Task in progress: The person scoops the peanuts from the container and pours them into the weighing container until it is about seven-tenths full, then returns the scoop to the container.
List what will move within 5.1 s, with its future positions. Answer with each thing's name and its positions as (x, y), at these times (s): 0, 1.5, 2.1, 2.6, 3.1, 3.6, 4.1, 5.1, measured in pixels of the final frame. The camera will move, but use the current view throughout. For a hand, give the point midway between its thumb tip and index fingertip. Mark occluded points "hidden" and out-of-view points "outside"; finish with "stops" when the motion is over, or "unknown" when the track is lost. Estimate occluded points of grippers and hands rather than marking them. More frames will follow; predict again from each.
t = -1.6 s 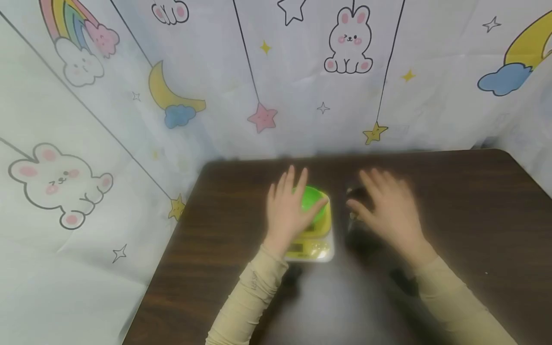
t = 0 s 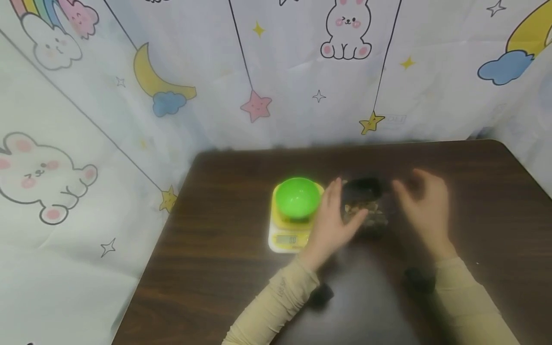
black plastic scoop: (368, 189) (360, 182) (360, 178) (362, 182) (362, 181) (356, 181) stops
right hand: (409, 177) (404, 180) (405, 168) (394, 174) (395, 173) (399, 177) (395, 178) (398, 182)

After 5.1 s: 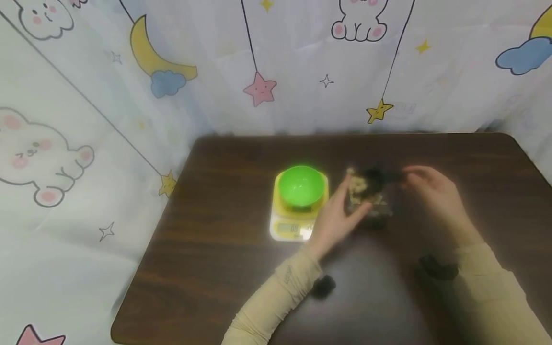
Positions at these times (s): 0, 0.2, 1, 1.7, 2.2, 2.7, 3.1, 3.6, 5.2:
black plastic scoop: (379, 178) (380, 179) (380, 178) (382, 179) (381, 182) (383, 185) (384, 184) (384, 186) (386, 168)
scoopful of peanuts: hidden hidden (360, 182) (361, 182) (360, 186) (362, 187) (364, 186) (363, 187) (367, 168)
right hand: (409, 175) (410, 174) (410, 174) (415, 176) (414, 177) (419, 180) (422, 181) (421, 182) (428, 170)

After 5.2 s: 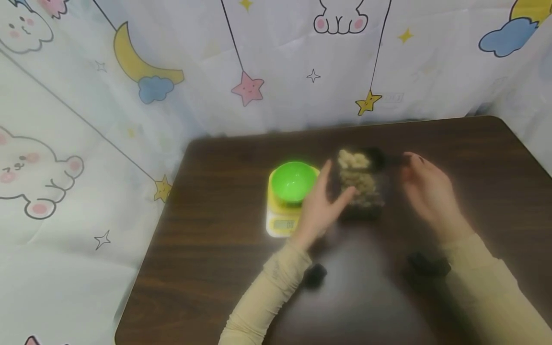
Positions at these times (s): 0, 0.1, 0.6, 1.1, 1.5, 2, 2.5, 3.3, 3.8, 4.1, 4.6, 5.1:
black plastic scoop: (373, 159) (371, 156) (341, 150) (327, 156) (324, 159) (320, 165) (320, 168) (348, 140) (376, 141) (378, 151) (374, 161) (372, 166)
scoopful of peanuts: (353, 160) (350, 157) (321, 153) (309, 160) (308, 163) (308, 171) (292, 187) stops
left hand: (343, 173) (338, 168) (299, 160) (289, 172) (291, 179) (296, 182) (293, 181) (305, 166) (337, 163) (354, 170) (358, 176) (358, 176)
right hand: (414, 158) (411, 155) (378, 145) (359, 149) (356, 149) (348, 150) (341, 150) (384, 119) (411, 117) (402, 127) (392, 142) (389, 151)

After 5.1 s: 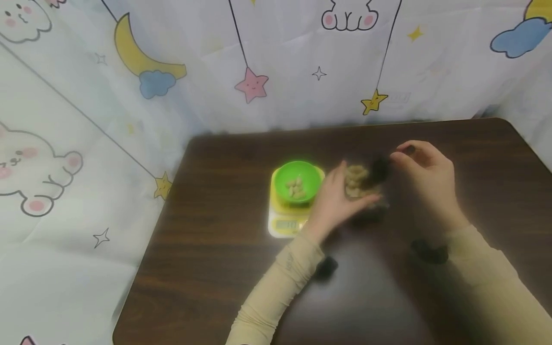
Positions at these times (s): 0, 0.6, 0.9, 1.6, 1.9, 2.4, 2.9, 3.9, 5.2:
black plastic scoop: (380, 168) (377, 179) (377, 174) (377, 177) (380, 176) (377, 175) (377, 175) (376, 166) (376, 168)
right hand: (399, 152) (394, 169) (398, 166) (399, 174) (404, 173) (403, 170) (406, 172) (410, 164) (413, 165)

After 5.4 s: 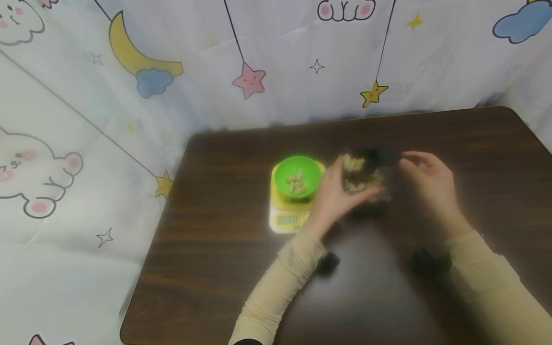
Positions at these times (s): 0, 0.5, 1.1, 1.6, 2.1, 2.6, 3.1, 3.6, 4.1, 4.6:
black plastic scoop: (374, 160) (375, 161) (377, 162) (377, 155) (371, 146) (343, 143) (326, 151) (322, 155) stops
scoopful of peanuts: (354, 164) (355, 166) (357, 165) (356, 157) (348, 149) (322, 147) (308, 155) (306, 163) (300, 183) (300, 183)
left hand: (364, 170) (362, 171) (362, 171) (360, 168) (335, 156) (307, 155) (296, 166) (295, 174) (295, 175) (297, 170)
right hand: (407, 158) (411, 157) (418, 160) (420, 152) (413, 142) (381, 138) (360, 141) (351, 143) (349, 145) (353, 142)

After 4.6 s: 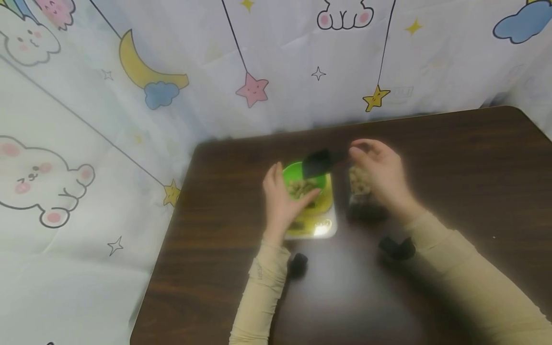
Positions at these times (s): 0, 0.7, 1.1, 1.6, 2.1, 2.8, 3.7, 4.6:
black plastic scoop: (323, 161) (354, 143) (375, 143) (388, 150) (387, 160) (374, 169) (377, 171) (372, 168)
left hand: (300, 175) (336, 170) (356, 173) (366, 175) (369, 175) unknown
right hand: (354, 146) (394, 119) (415, 112) (416, 118) (394, 136) (389, 148) (401, 154) (395, 157)

